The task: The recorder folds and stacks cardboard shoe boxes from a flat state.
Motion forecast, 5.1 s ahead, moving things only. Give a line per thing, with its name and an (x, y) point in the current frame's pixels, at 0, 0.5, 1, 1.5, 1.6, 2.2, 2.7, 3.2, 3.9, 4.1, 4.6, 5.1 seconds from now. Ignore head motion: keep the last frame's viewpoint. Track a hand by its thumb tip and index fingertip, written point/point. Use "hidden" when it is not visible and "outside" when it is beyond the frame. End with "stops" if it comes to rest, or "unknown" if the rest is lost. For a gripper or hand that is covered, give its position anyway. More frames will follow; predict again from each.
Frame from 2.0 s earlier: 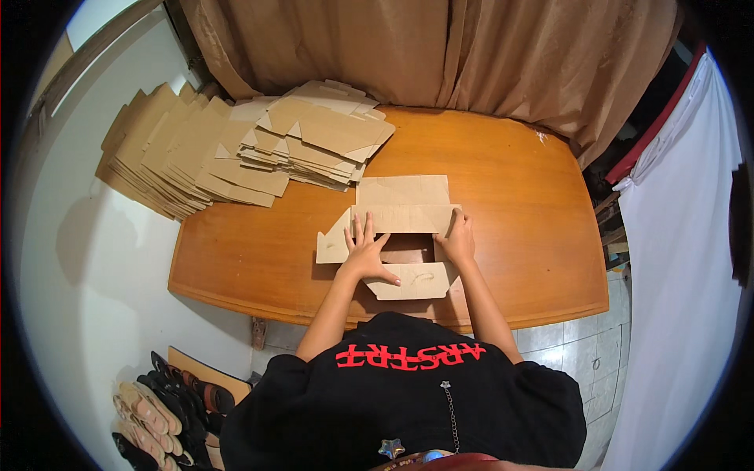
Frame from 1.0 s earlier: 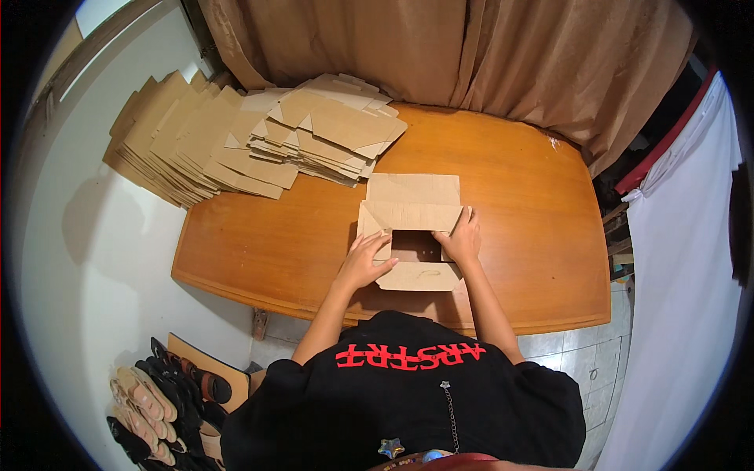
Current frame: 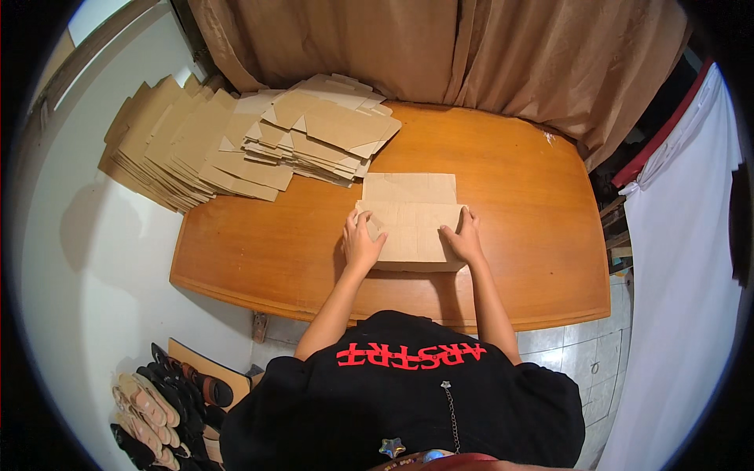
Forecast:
brown cardboard shoe box: (410, 228) (411, 228) (428, 223) (398, 202) (400, 205) (414, 204) (409, 203) (411, 198) (408, 198) (409, 198) (379, 217) (327, 214)
left hand: (385, 236)/(372, 217) (371, 235)/(348, 222) (393, 248)/(376, 217) (411, 250)/(423, 236) (415, 256)/(428, 243) (379, 238)/(369, 222) (386, 223)/(383, 214) (386, 213)/(370, 193) (382, 215)/(375, 204) (388, 217)/(366, 199) (346, 217)/(337, 213) (334, 266)/(314, 247)
right hand: (442, 228)/(466, 208) (448, 227)/(475, 212) (479, 232)/(498, 227) (451, 218)/(459, 210) (445, 218)/(458, 213) (468, 223)/(473, 224) (449, 224)/(467, 208) (438, 223)/(455, 205) (424, 235)/(426, 226) (419, 245)/(421, 235) (419, 248)/(432, 227) (363, 265)/(371, 231)

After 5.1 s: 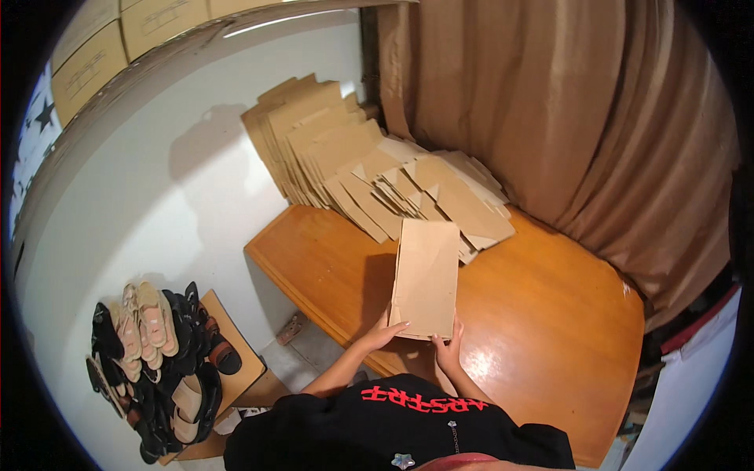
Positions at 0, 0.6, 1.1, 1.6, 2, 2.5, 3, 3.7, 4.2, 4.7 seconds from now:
brown cardboard shoe box: (425, 279) outside outside outside outside hidden hidden hidden hidden hidden
brown cardboard shoe box: (463, 200) (463, 200) (463, 200) (463, 200) (463, 200) (463, 200) (463, 200) (460, 193) (512, 222) (510, 299)
left hand: (408, 324)/(398, 300) (330, 64)/(294, 18) outside outside outside (385, 87)/(373, 68) (444, 225)/(443, 225) (453, 227)/(449, 229) (457, 213)/(456, 212) (493, 262)/(500, 260)
right hand: (432, 335)/(453, 311) (385, 35)/(415, 12) outside outside outside (406, 69)/(423, 59) (449, 229)/(465, 218) (480, 202)/(481, 204) (533, 273)/(547, 267) (537, 310)/(565, 313)

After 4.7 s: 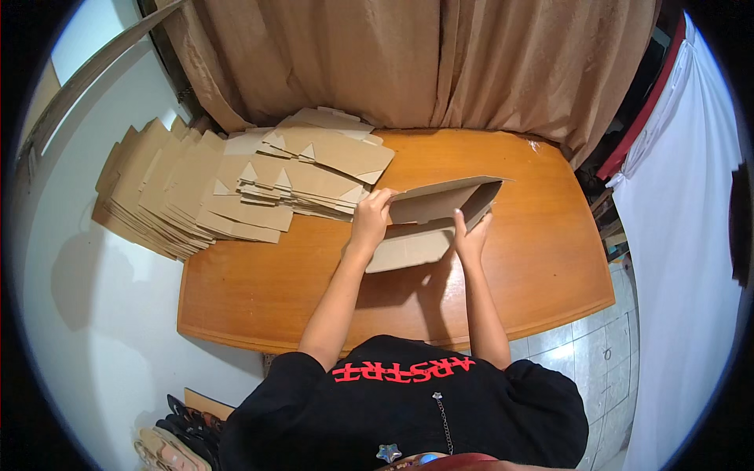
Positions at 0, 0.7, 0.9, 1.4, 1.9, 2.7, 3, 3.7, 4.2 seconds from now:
brown cardboard shoe box: (426, 219) (430, 221) (431, 224) (429, 228) (432, 232) (430, 240) (431, 248) stops
left hand: (388, 198)/(393, 193) (384, 174)/(380, 172) (381, 183)/(376, 175) (375, 241)/(367, 224) (390, 251)/(361, 242) (405, 266)/(370, 232) (404, 266)/(371, 224) (421, 264)/(407, 222) (424, 262)/(423, 238)
right hand: (459, 215)/(488, 202) (493, 242)/(490, 244) (489, 243)/(485, 248) (491, 244)/(489, 248) (496, 248)/(515, 244) (477, 224)/(488, 198) (477, 235)/(478, 231) (514, 224)/(503, 230) (467, 244)/(485, 221)

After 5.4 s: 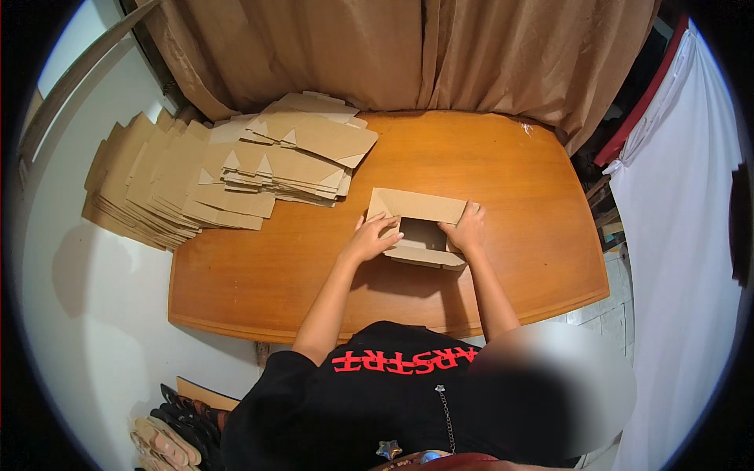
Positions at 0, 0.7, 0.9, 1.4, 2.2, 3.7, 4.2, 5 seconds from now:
brown cardboard shoe box: (418, 227) (423, 228) (424, 228) (424, 228) (420, 199) (389, 225) (393, 220) (376, 230)
left hand: (401, 239)/(395, 220) (393, 256)/(395, 233) (395, 232)/(390, 228) (395, 221)/(377, 198) (386, 217)/(365, 190) (358, 224)/(334, 208) (364, 238)/(347, 225) (334, 233)/(304, 219)
right hand: (443, 225)/(473, 200) (454, 213)/(474, 201) (467, 211)/(474, 203) (449, 230)/(470, 205) (469, 208)/(494, 197) (415, 235)/(440, 206) (410, 249)/(423, 226) (395, 265)/(403, 241)

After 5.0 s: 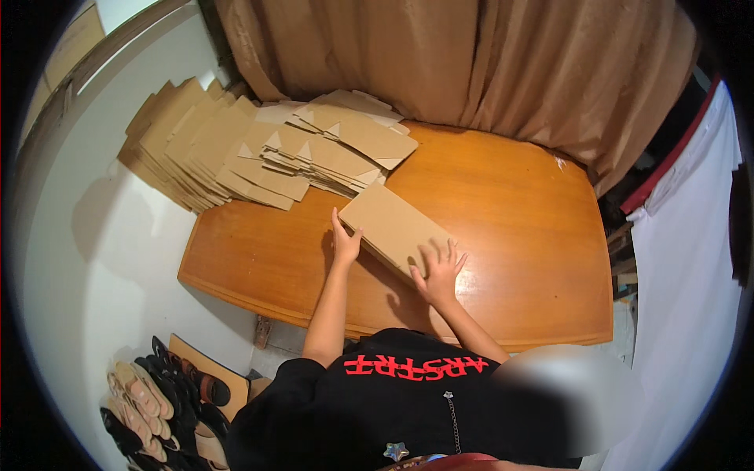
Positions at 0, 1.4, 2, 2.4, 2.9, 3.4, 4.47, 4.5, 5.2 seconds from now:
brown cardboard shoe box: (357, 132) (357, 132) (357, 132) (357, 132) (357, 132) (357, 132) (361, 144) (361, 144) (411, 140)

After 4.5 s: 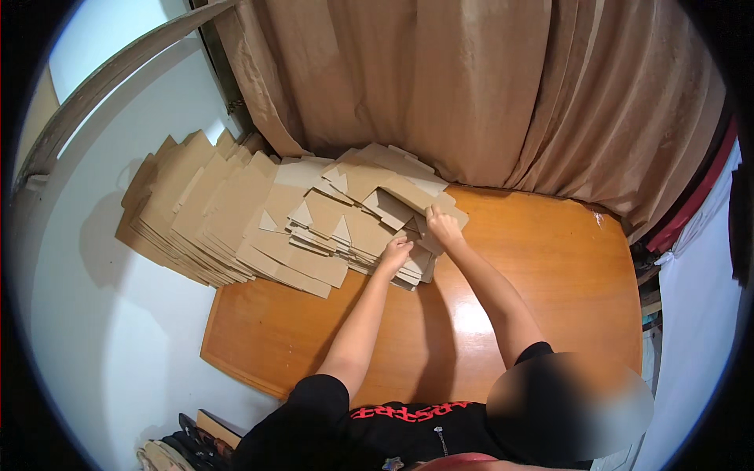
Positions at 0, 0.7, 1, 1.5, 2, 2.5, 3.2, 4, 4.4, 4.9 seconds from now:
brown cardboard shoe box: (395, 200) (467, 228) (509, 299) (517, 342) (501, 351) (486, 347) (490, 346) (483, 347) (483, 345) (480, 352)
left hand: (411, 241)/(407, 238) (402, 251)/(406, 238) (456, 293)/(472, 287) (466, 289)/(486, 284) (470, 300)/(472, 290) (426, 371)/(431, 348) (429, 358)/(438, 338) (425, 344)/(433, 324) (463, 385)/(443, 331) (460, 392)/(457, 333)
right hand: (430, 221)/(429, 216) (500, 291)/(518, 276) (517, 302)/(560, 293) (563, 345)/(565, 334) (552, 357)/(553, 358) (542, 353)/(543, 349) (548, 350)/(573, 340) (534, 344)/(536, 325) (542, 344)/(556, 328) (532, 343)/(534, 331)

